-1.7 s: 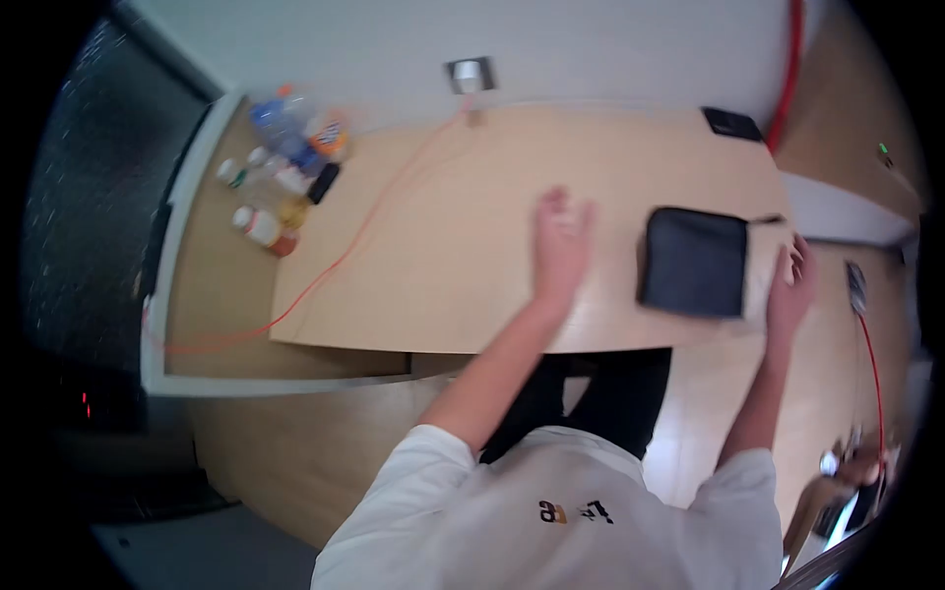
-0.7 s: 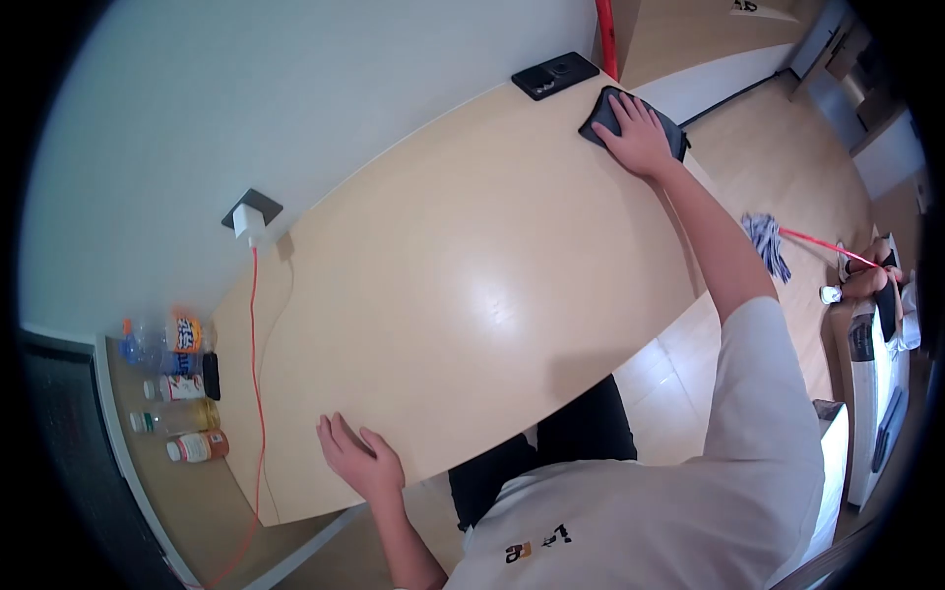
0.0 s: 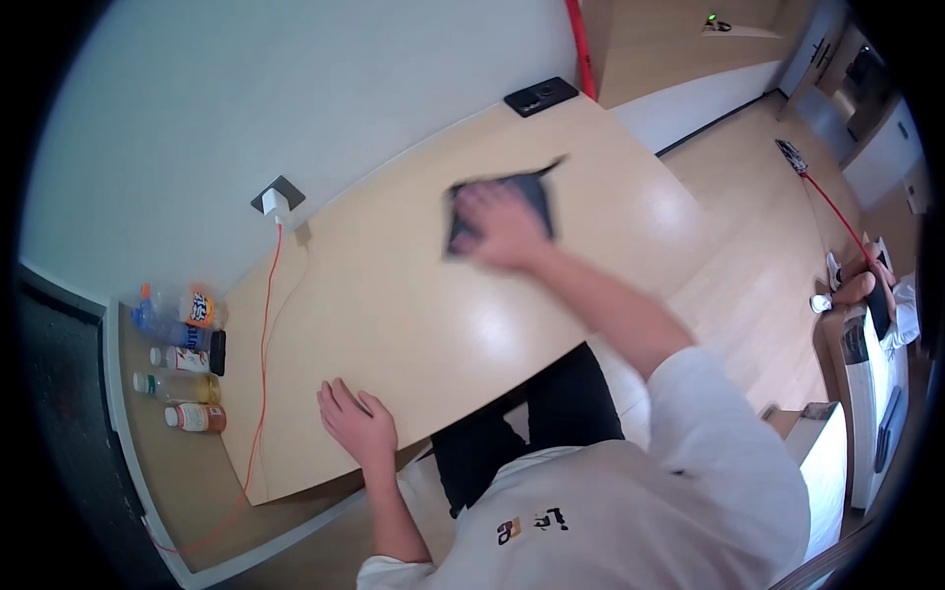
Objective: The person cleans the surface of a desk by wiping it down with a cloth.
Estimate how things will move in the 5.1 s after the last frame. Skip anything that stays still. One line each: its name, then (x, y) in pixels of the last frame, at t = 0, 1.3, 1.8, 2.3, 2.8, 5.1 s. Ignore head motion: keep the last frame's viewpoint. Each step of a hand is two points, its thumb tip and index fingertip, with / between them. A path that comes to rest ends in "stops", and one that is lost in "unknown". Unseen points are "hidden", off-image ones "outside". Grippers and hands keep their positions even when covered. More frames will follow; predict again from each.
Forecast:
dark gray cloth: (499, 215) (608, 233) (608, 237) (618, 244) (606, 155) (661, 188)
left hand: (359, 397)/(335, 382) (520, 293)/(512, 262) (516, 298)/(506, 269) (443, 208)/(440, 183) (397, 213)/(391, 192) (384, 237)/(369, 216)
right hand: (461, 244)/(465, 199) (565, 242)/(574, 201) (563, 243)/(573, 204) (575, 279)/(567, 227) (567, 157)/(577, 129) (622, 185)/(638, 153)

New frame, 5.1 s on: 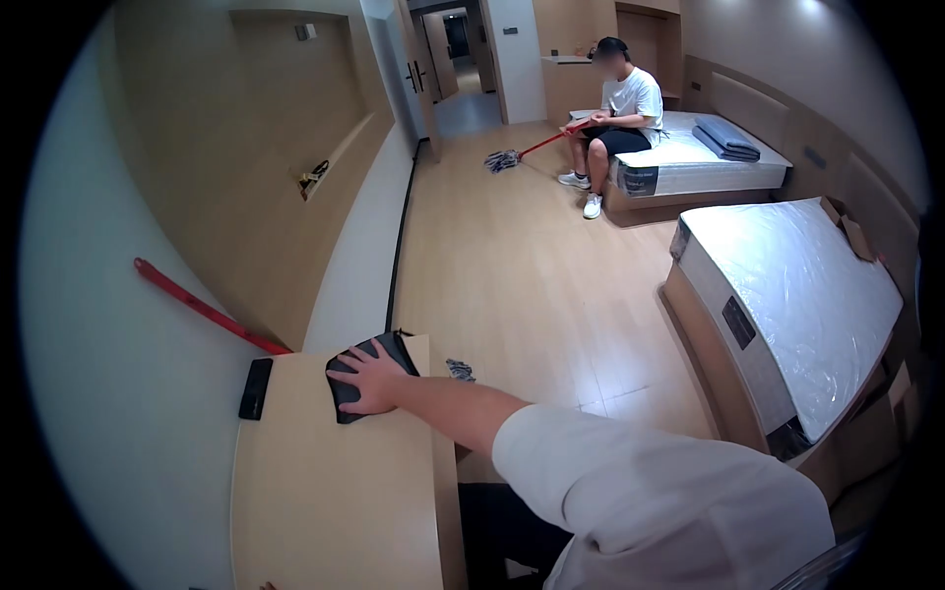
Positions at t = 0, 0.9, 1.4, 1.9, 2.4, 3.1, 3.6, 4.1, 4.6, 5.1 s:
dark gray cloth: (369, 376) (403, 474) (400, 463) (385, 445) (390, 442) (361, 381) (356, 379) (354, 378) (381, 371) (418, 370)
right hand: (345, 411)/(333, 372) (400, 517)/(364, 491) (381, 432)/(378, 386) (355, 458)/(349, 419) (368, 481)/(360, 422) (340, 409)/(337, 362) (335, 406)/(333, 359) (334, 404)/(331, 358) (358, 398)/(356, 350) (393, 391)/(398, 337)

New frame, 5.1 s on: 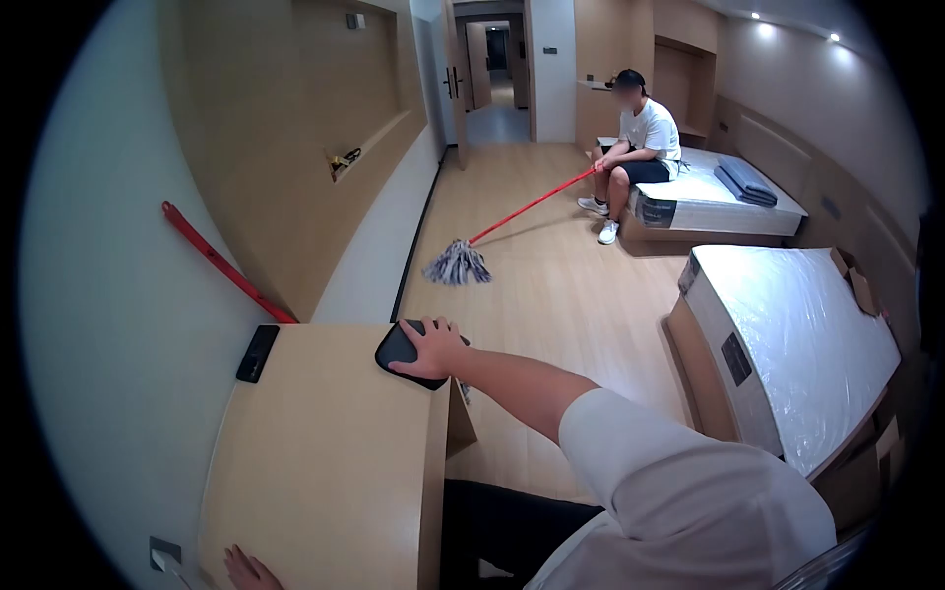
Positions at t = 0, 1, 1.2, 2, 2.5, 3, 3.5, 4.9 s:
dark gray cloth: (419, 353) (397, 344) (396, 343) (401, 392) (383, 377) (346, 349) (311, 341) (337, 387)
right hand: (392, 368)/(405, 319) (370, 352)/(382, 311) (368, 350)/(380, 310) (371, 418)/(375, 370) (353, 401)/(358, 356) (319, 358)/(331, 321) (289, 349)/(304, 318) (316, 396)/(321, 357)

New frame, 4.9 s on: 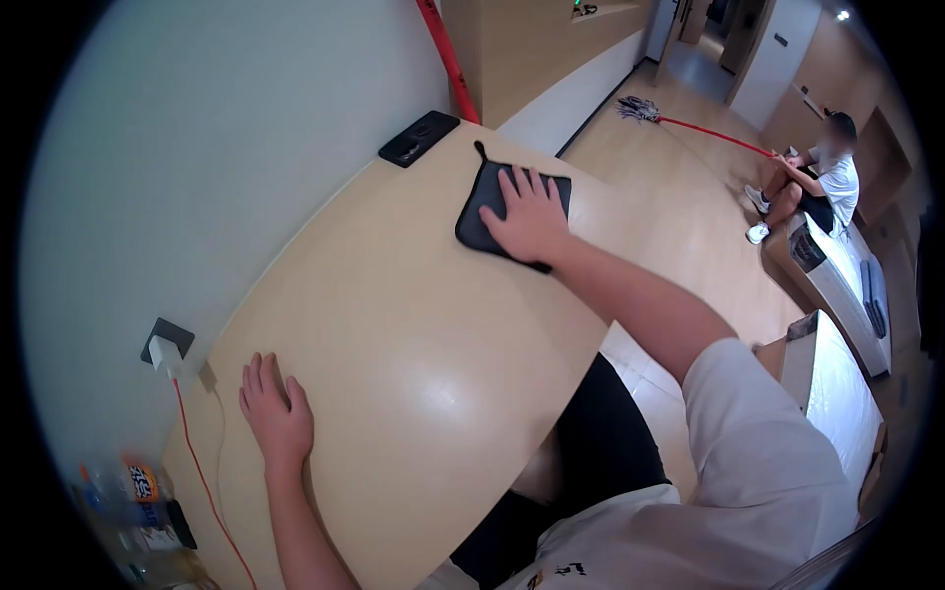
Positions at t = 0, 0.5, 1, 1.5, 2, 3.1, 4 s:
dark gray cloth: (512, 214) (475, 155) (498, 221) (537, 304) (508, 233) (475, 167) (528, 351)
right hand: (485, 211)/(508, 171) (453, 145)/(480, 122) (465, 230)/(474, 187) (503, 325)/(516, 260) (477, 244)/(495, 199) (444, 173)/(466, 144) (495, 384)/(487, 324)

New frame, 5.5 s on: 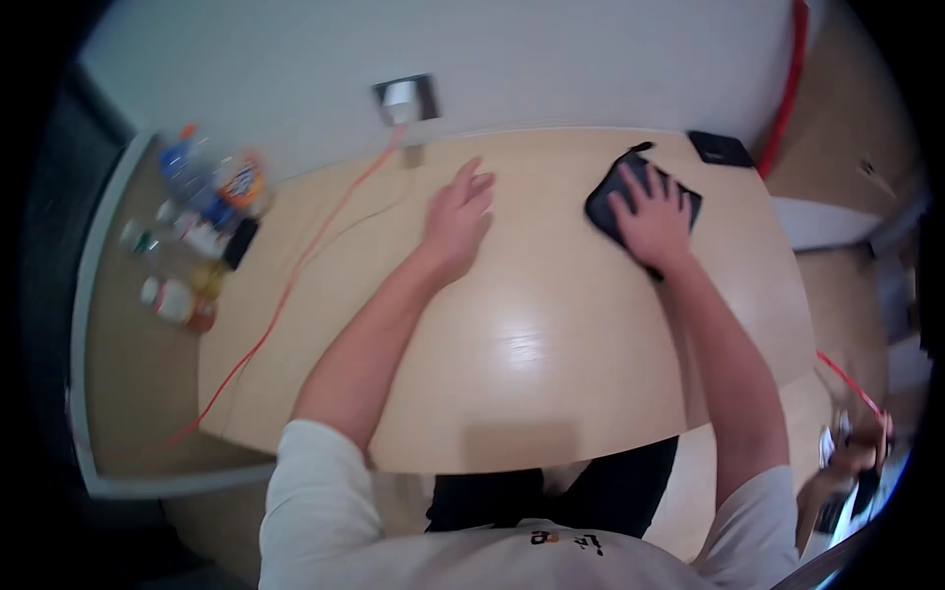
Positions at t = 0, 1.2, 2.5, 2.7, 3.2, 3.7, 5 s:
dark gray cloth: (642, 211) (383, 315) (740, 299) (771, 310) (363, 419) (790, 334) (731, 289)
left hand: (488, 196)/(486, 170) (323, 222)/(341, 213) (350, 243)/(349, 213) (352, 241)/(352, 213) (347, 239)/(350, 212) (350, 242)/(351, 214) (358, 247)/(350, 218)
right hand: (610, 203)/(625, 170) (355, 340)/(357, 289) (714, 289)/(726, 257) (746, 292)/(765, 265) (345, 459)/(329, 406) (785, 322)/(800, 296) (710, 275)/(728, 248)

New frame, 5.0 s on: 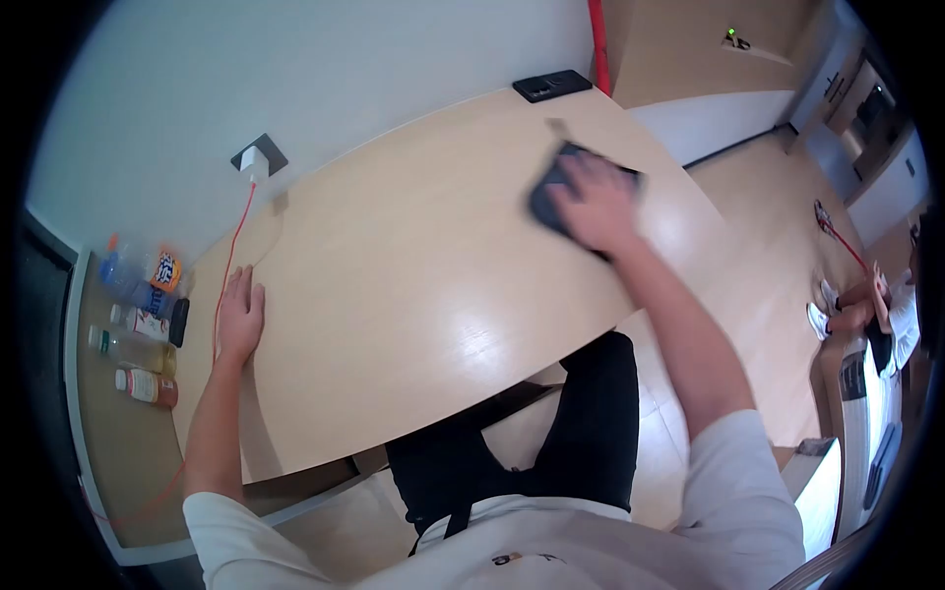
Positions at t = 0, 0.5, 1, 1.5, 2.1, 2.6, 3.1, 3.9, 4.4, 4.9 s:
dark gray cloth: (585, 198) (577, 164) (430, 158) (293, 242) (489, 129) (571, 165) (476, 299) (458, 355) (553, 310) (553, 310)
right hand: (554, 193)/(568, 163) (537, 158)/(545, 127) (373, 161)/(402, 125) (271, 255)/(273, 222) (460, 116)/(490, 95) (540, 158)/(559, 129) (447, 327)/(436, 276) (502, 382)/(473, 364) (635, 204)/(647, 216) (557, 323)/(555, 291)

